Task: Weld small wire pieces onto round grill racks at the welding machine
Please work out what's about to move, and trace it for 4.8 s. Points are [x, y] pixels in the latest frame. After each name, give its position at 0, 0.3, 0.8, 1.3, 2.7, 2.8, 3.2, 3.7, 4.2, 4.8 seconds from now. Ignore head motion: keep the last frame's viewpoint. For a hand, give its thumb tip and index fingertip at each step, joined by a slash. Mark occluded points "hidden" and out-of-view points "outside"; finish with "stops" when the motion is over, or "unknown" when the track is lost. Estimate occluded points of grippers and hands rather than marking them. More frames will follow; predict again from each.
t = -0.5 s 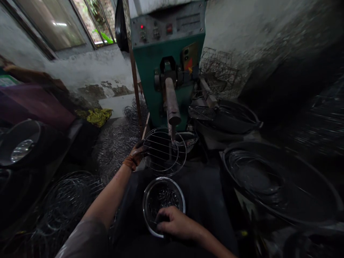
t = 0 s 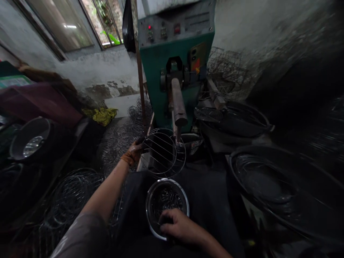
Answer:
round wire grill rack: [164, 153] [163, 155] [165, 157] [168, 158] [166, 153] [166, 153] [166, 154] [158, 164] [161, 164] [164, 162]
right hand: [163, 232]/[159, 229] [163, 231]/[160, 229] [162, 230]/[161, 231] [163, 238]/[161, 240] [166, 229]/[160, 229] [166, 230]/[160, 229] [166, 228]/[160, 226] [173, 188]/[174, 189] [176, 181]/[176, 181] [180, 176]/[181, 179]

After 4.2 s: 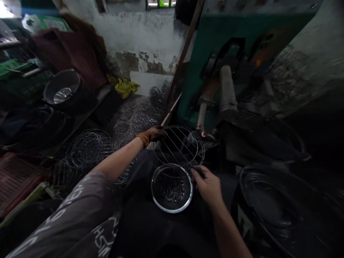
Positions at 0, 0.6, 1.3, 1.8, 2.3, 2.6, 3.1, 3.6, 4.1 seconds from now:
round wire grill rack: [180, 149] [181, 149] [178, 157] [178, 155] [182, 148] [180, 148] [190, 144] [192, 135] [192, 133]
right hand: [192, 169]/[190, 169] [196, 167]/[194, 169] [195, 175]/[194, 177] [196, 173]/[195, 174] [195, 170]/[194, 172] [190, 173]/[189, 176] [196, 164]/[195, 166] [202, 150]/[202, 153] [202, 147]/[202, 148]

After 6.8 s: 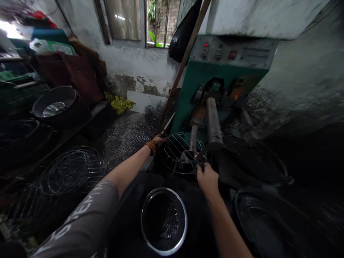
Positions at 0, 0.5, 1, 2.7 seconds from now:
right hand: [199, 166]/[198, 167] [199, 166]/[198, 165] [199, 166]/[199, 166] [199, 173]/[196, 172]

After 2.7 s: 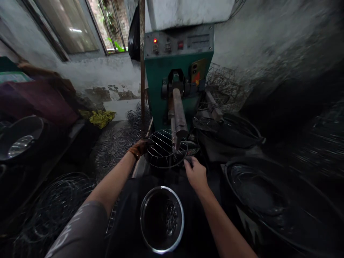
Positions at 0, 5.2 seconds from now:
right hand: [183, 163]/[181, 162] [195, 204]/[192, 204]

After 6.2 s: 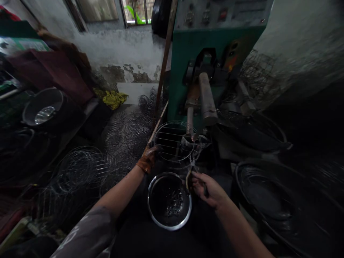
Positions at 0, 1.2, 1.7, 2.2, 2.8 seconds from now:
round wire grill rack: [177, 143] [174, 146] hidden hidden [165, 133]
metal pliers: [192, 176] [185, 180] [184, 176] [181, 170] [174, 169]
left hand: [160, 145]/[159, 144] [154, 146]/[152, 143] unknown
right hand: [188, 172]/[194, 176] [181, 180]/[179, 180] [177, 178]/[178, 178] [172, 175]/[172, 175] [168, 181]/[168, 175]

